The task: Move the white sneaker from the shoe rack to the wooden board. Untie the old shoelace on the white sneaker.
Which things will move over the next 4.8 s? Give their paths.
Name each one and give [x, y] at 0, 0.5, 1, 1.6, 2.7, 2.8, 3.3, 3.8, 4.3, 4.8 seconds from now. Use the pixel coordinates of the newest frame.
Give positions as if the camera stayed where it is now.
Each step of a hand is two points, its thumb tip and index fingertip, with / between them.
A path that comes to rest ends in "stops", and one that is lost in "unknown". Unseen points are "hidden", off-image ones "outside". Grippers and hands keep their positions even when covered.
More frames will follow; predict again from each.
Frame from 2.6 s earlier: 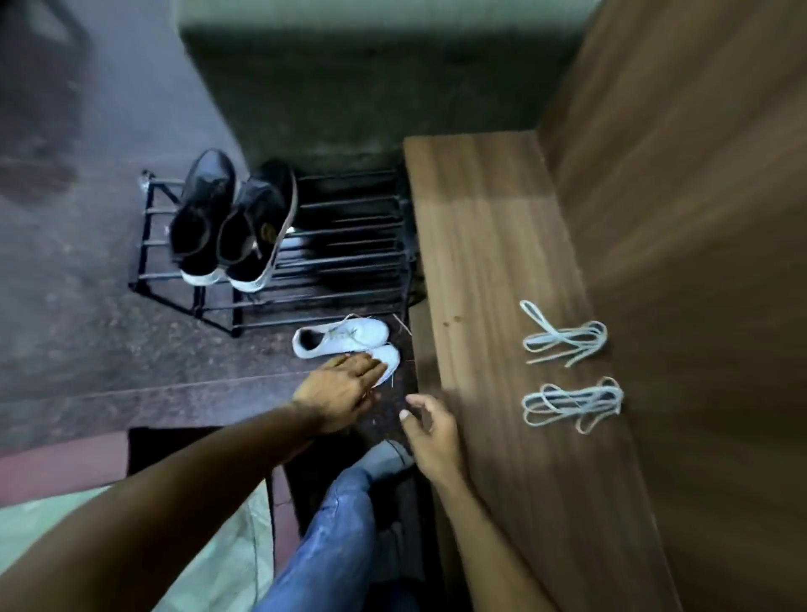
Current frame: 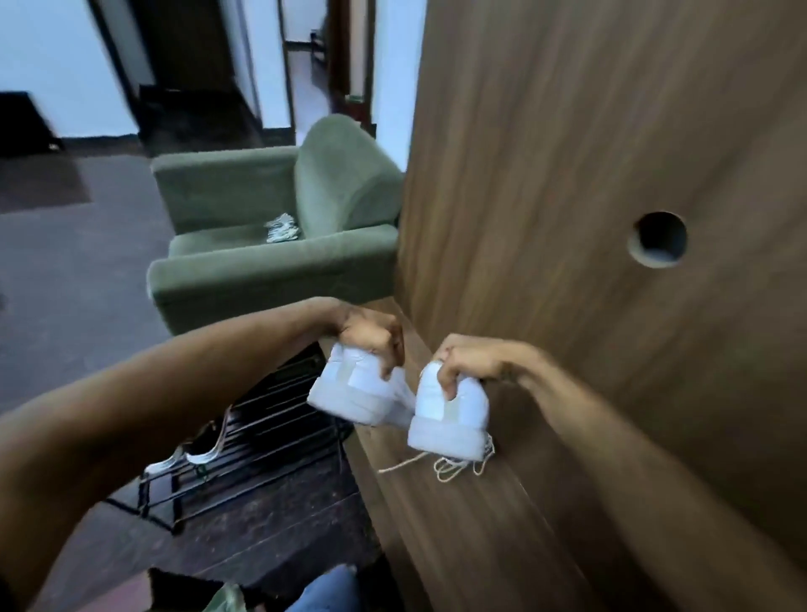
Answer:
white sneaker: [358, 385] [441, 496] [509, 586] [504, 598] outside [471, 611] [468, 611] outside outside [464, 610]
white sneaker: [450, 413] [613, 587] outside outside outside outside outside stops
old white shoelace: [403, 462] [470, 516] [520, 557] [502, 577] [490, 581] [490, 575] [485, 579] [477, 579] outside [479, 561]
right hand: [449, 400]/[449, 388] [602, 545]/[609, 545] outside outside outside outside outside/[501, 604] [470, 585]/[470, 600] [588, 578]/[596, 594] outside

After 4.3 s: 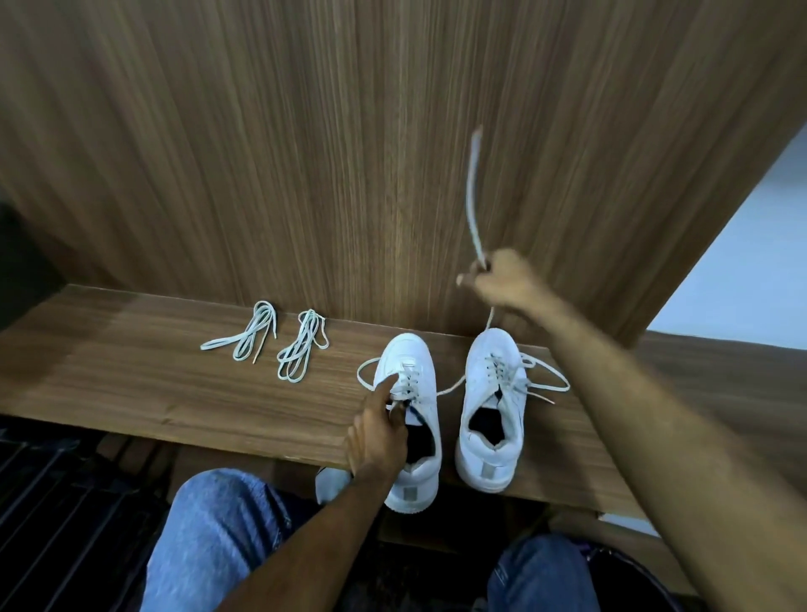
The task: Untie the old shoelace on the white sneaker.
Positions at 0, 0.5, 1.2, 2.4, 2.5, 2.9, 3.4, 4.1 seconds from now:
old white shoelace: [441, 385] [384, 385] [402, 392] [400, 387] [398, 386] [415, 392] stops
left hand: [398, 397]/[393, 373] [302, 358]/[309, 354] [388, 406]/[397, 406] [389, 376]/[381, 384] [373, 382]/[371, 394] [416, 391]/[408, 386] [414, 403]/[410, 389] [411, 406]/[407, 397]
right hand: [458, 273]/[471, 280] [418, 409]/[430, 397] [410, 382]/[415, 385] [425, 404]/[430, 396] [428, 407]/[430, 389] stops

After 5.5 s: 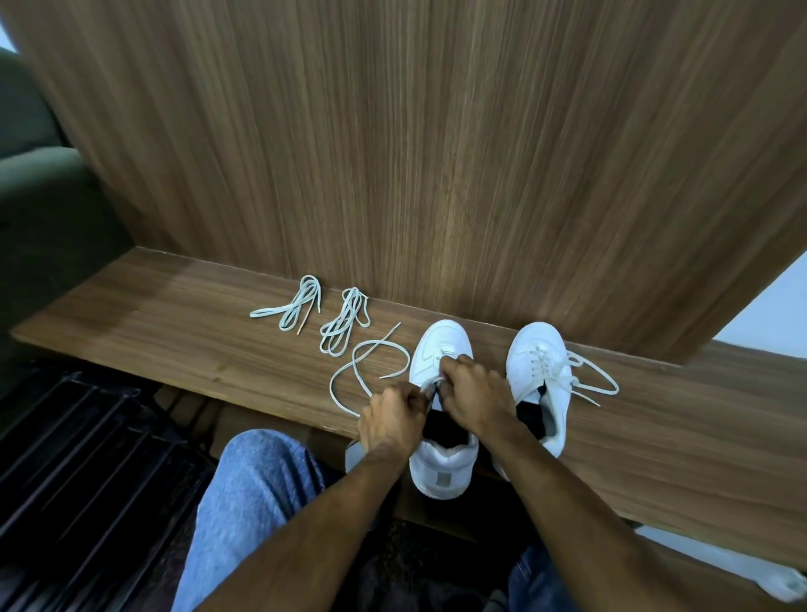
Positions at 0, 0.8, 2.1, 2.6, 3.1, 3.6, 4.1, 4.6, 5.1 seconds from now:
old white shoelace: [430, 372] [450, 368] [451, 365] [447, 369] [447, 368] [460, 374] [439, 363] [428, 361] [438, 367]
left hand: [426, 389]/[418, 394] [427, 388]/[415, 398] [427, 391]/[414, 397] [429, 391]/[413, 396] [423, 388]/[409, 401] [452, 378]/[456, 365] [432, 364]/[441, 354] [389, 331]/[389, 329] [450, 366]/[450, 363]
right hand: [446, 375]/[444, 370] [499, 341]/[495, 345] [483, 339]/[475, 341] [458, 391]/[465, 369] [480, 387]/[475, 378] [463, 379]/[478, 370] [471, 388]/[476, 372] [471, 390]/[474, 367] [464, 388]/[469, 379]

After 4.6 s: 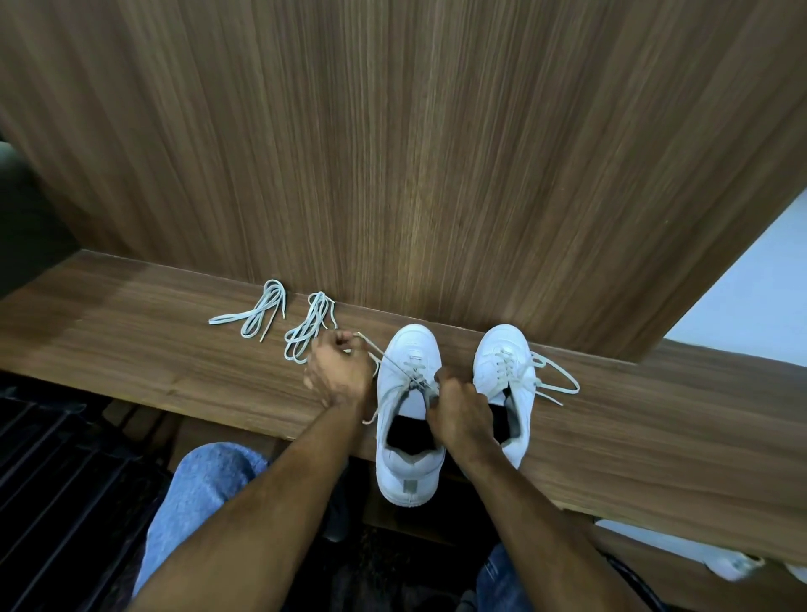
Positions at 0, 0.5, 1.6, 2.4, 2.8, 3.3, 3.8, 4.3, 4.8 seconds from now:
old white shoelace: [395, 367] [405, 373] [401, 354] [400, 377] [414, 373] [402, 375] [404, 373] [421, 372] [416, 371]
left hand: [354, 337]/[354, 336] [417, 371]/[417, 368] [365, 289]/[372, 292] [392, 394]/[379, 405] stops
right hand: [437, 395]/[440, 372] [430, 393]/[435, 384] [443, 398]/[442, 375] [435, 403]/[418, 369] [442, 367]/[438, 366] [408, 377]/[404, 384] [406, 391]/[409, 375] [453, 332]/[456, 311] [434, 349]/[428, 349]

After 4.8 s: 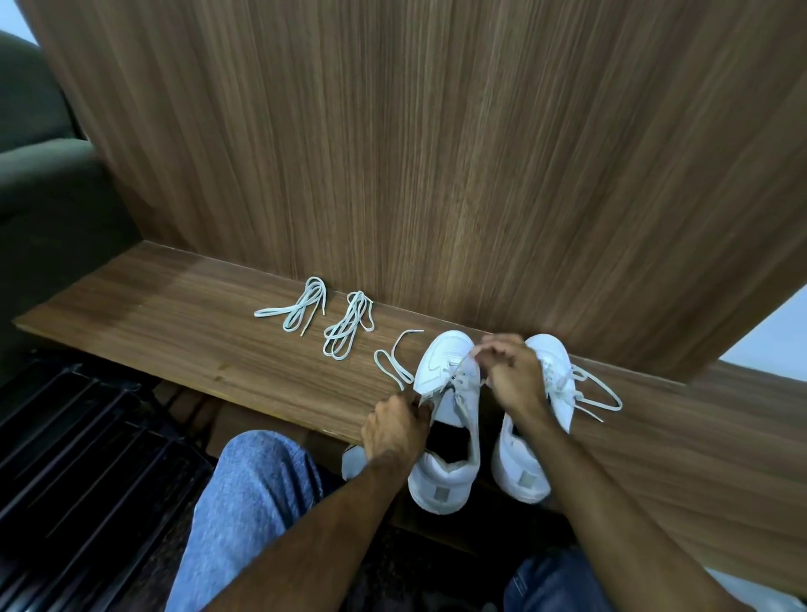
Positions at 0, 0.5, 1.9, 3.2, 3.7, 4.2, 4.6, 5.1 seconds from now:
old white shoelace: [454, 374] [444, 380] [442, 373] [437, 363] [452, 376] [441, 360] [436, 377] [434, 373]
left hand: [427, 400]/[412, 403] [429, 398]/[410, 407] [439, 366]/[438, 359] [398, 318]/[398, 312] [445, 374]/[442, 361] [423, 296]/[418, 292] [435, 375]/[433, 360] [424, 303]/[418, 295]
right hand: [474, 353]/[468, 353] [454, 398]/[466, 375] [470, 406]/[474, 371] [473, 407]/[474, 377] [467, 402]/[474, 372] [475, 406]/[474, 375] stops

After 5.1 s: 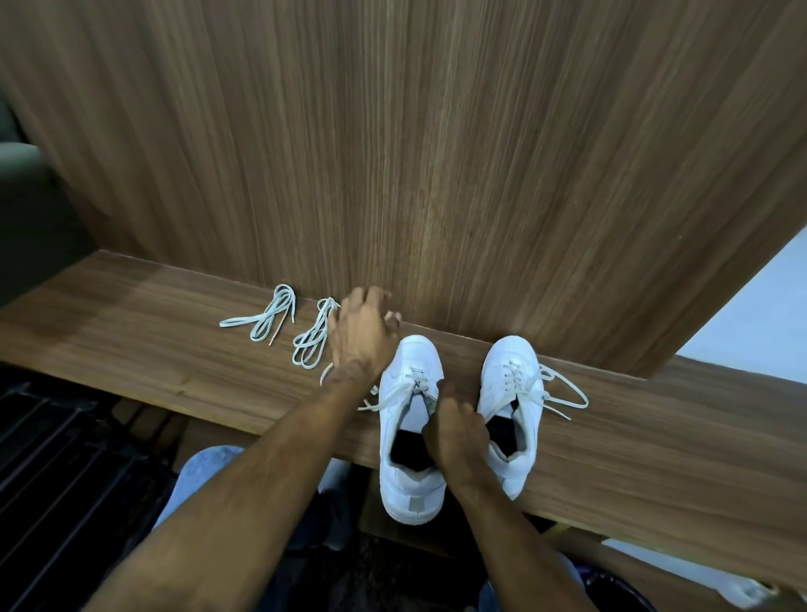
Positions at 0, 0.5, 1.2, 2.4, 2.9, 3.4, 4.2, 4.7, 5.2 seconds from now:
left hand: [393, 310]/[387, 302] [401, 399]/[393, 415] [396, 402]/[389, 412] [397, 405]/[389, 408] [397, 405]/[390, 407] [396, 403]/[389, 406] [398, 403]/[391, 407] [394, 402]/[392, 410] [382, 402]/[399, 372]
right hand: [443, 413]/[442, 384] [443, 411]/[438, 378] [435, 373]/[432, 359] [429, 374]/[416, 377] [416, 395]/[415, 367] [460, 341]/[451, 343] [451, 354]/[441, 356] [444, 413]/[443, 376] [436, 422]/[442, 372]

